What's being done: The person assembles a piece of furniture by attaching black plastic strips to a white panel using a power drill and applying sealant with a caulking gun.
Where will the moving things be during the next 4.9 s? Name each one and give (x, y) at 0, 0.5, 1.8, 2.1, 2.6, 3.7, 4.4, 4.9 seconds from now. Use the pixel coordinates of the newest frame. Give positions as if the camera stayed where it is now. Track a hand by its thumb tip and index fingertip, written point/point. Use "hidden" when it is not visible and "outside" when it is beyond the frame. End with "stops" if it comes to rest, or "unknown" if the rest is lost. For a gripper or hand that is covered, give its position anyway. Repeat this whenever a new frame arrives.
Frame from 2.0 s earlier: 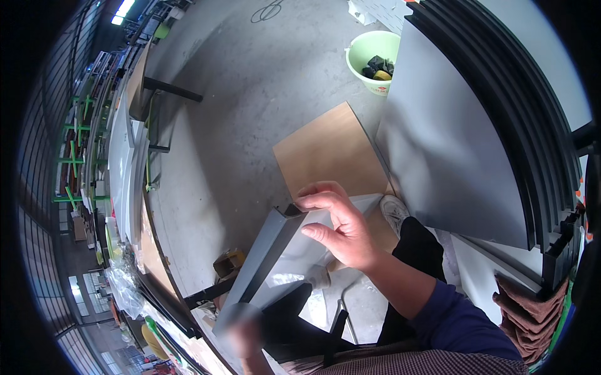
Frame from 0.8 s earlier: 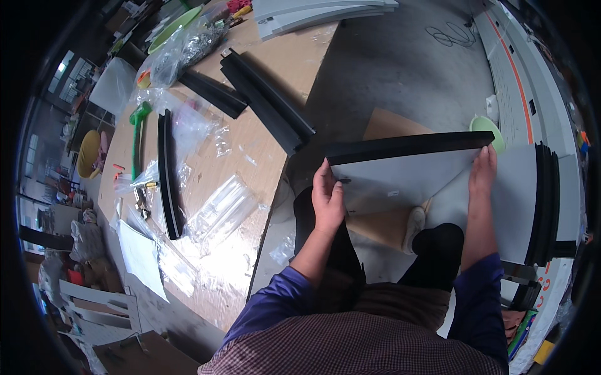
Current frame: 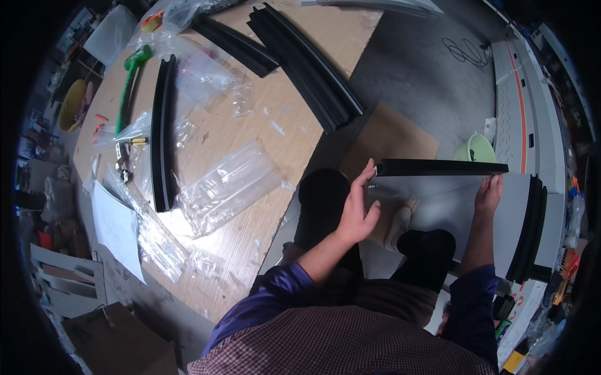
white panel with black edge strip: (434, 180) (429, 184) (442, 218) (439, 234) (439, 252) (472, 212) (461, 209) (454, 200)
left hand: (376, 204)/(373, 169) (370, 204)/(371, 170) (393, 259)/(393, 246) (396, 271)/(401, 259) (396, 288)/(402, 273) (419, 270)/(416, 244) (384, 279)/(375, 265) (378, 283)/(364, 270)
right hand: (497, 176)/(497, 168) (493, 177)/(495, 169) (495, 180)/(497, 171) (499, 200)/(496, 193) (474, 219)/(478, 215) (452, 214)/(458, 210) (472, 181)/(477, 170) (478, 185)/(482, 177)

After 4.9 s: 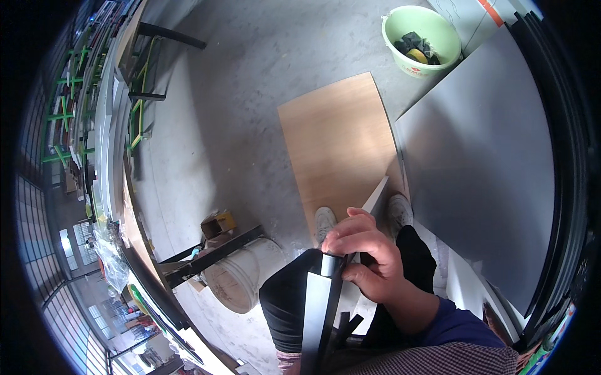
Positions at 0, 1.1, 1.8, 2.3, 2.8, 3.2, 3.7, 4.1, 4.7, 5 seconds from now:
white panel with black edge strip: (333, 286) (344, 299) (355, 286) (360, 279) (364, 282) (363, 286) (360, 299) stops
left hand: (318, 367)/(309, 356) (324, 355)/(312, 340) (334, 347)/(323, 327) (333, 349)/(318, 326) (343, 355)/(328, 334) (339, 361)/(320, 334) outside outside (195, 349)/(204, 347) (199, 356)/(206, 353)
right hand: (337, 270)/(333, 251) (327, 235)/(333, 196) outside/(511, 370) unknown

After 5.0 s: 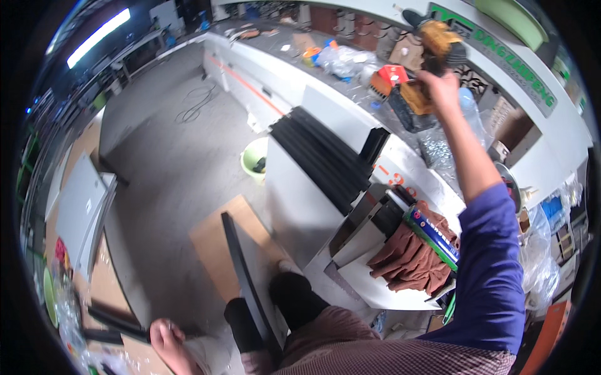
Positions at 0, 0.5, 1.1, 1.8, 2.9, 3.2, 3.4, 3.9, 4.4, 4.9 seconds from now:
white panel with black edge strip: (254, 281) (254, 281) (254, 281) (257, 287) (258, 283) (258, 283) (258, 281) (258, 279) (259, 277) (258, 270)
yellow and black cordless drill: (430, 67) (345, 323) (347, 333) (366, 319) (361, 325) (364, 324) (363, 323) (361, 323) (366, 323) (369, 315)
small silver screw: hidden (238, 323) (253, 336) (276, 296) (276, 308) (278, 304) (275, 305) (272, 308) (280, 303) (287, 292)
left hand: (162, 321)/(167, 321) (225, 321)/(235, 322) (241, 330)/(254, 334) (279, 354)/(263, 347) (279, 346)/(272, 344) (278, 347)/(273, 343) (277, 346)/(272, 344) (276, 343)/(270, 342) (287, 343)/(264, 328) (271, 336)/(254, 321)
right hand: (419, 72)/(422, 68) (343, 346)/(332, 320) (348, 358)/(338, 333) (355, 342)/(352, 327) (353, 347)/(349, 339) (355, 346)/(351, 338) (355, 345)/(351, 339) (352, 346)/(346, 336) (354, 347)/(350, 326) (355, 340)/(354, 316)

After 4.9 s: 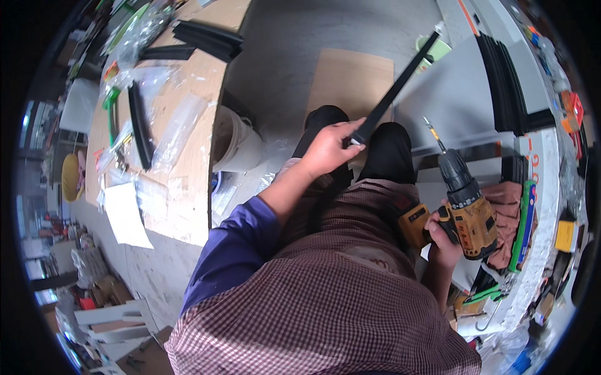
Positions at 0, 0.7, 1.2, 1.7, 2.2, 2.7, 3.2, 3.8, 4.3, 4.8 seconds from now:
white panel with black edge strip: (387, 101) (365, 84) (375, 90) (390, 100) (391, 100) (399, 89) (381, 81) (345, 99) (337, 114) (344, 111)
yellow and black cordless drill: (458, 214) (461, 211) (463, 212) (457, 209) (455, 208) (443, 211) (441, 175) (426, 126) (423, 131) (417, 135)
small silver screw: (426, 120) (429, 118) (429, 122) (417, 119) (409, 118) (395, 120) (402, 83) (398, 68) (393, 80) (386, 86)
left hand: (361, 147)/(365, 118) (344, 124)/(342, 107) (349, 132)/(352, 106) (360, 137)/(367, 118) (358, 134)/(368, 118) (397, 105)/(379, 81) (350, 89)/(346, 82) (304, 144)/(292, 140) (296, 160)/(283, 155) (302, 157)/(288, 150)
right hand: (430, 223)/(447, 202) (432, 221)/(450, 198) (438, 219)/(446, 200) (428, 221)/(444, 197) (426, 223)/(443, 198) (418, 230)/(429, 207) (429, 187)/(438, 166) (421, 126)/(419, 121) (411, 130)/(415, 126) (403, 132)/(411, 126)

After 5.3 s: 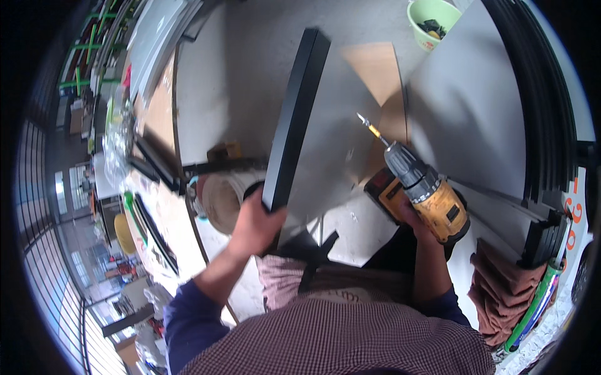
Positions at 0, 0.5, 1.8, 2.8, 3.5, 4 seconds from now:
white panel with black edge strip: (324, 141) (313, 159) (321, 154) (322, 152) (324, 142) (317, 138)
yellow and black cordless drill: (421, 195) (385, 247) (359, 246) (360, 251) (365, 262) (362, 261)
small silver screw: (361, 117) (304, 209) (290, 215) (286, 220) (286, 234) hidden
left hand: (284, 208)/(278, 195) (289, 175)/(285, 161) (290, 176)/(282, 167) (299, 186)/(279, 171) (295, 196)/(291, 190) (291, 202)/(289, 200)
right hand: (417, 195)/(413, 186) (378, 258)/(381, 236) (354, 265)/(358, 237) (354, 270)/(355, 240) (362, 262)/(357, 247) (362, 259)/(357, 246)

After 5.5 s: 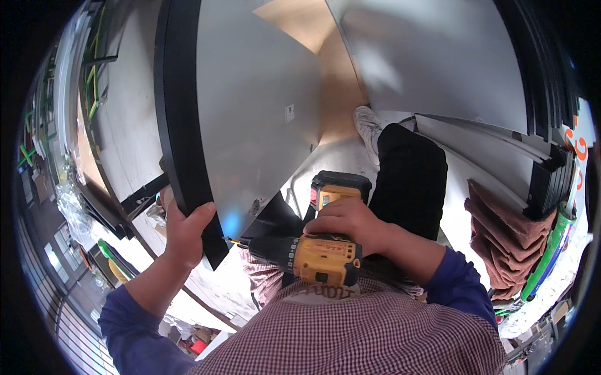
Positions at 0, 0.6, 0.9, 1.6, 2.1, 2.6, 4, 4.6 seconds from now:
white panel with black edge strip: (249, 112) (241, 111) (241, 109) (239, 106) (239, 103) (235, 107) (227, 110) (232, 116)
yellow and black cordless drill: (319, 244) (311, 248) (310, 247) (308, 248) (306, 249) (293, 248) (281, 248) (320, 251)
small silver screw: (225, 239) (220, 239) (219, 238) (219, 238) (219, 238) (214, 234) (207, 231) (221, 241)
left hand: (209, 206)/(210, 187) (200, 210)/(202, 185) (197, 209)/(198, 186) (195, 214)/(196, 186) (194, 215)/(196, 185) (184, 214)/(185, 186) (177, 213)/(179, 182) (203, 213)/(205, 190)
right hand: (326, 252)/(309, 229) (319, 253)/(299, 230) (316, 253)/(299, 231) (315, 255)/(296, 233) (313, 256)/(296, 234) (301, 255)/(290, 234) (290, 252)/(278, 232) (322, 255)/(306, 232)

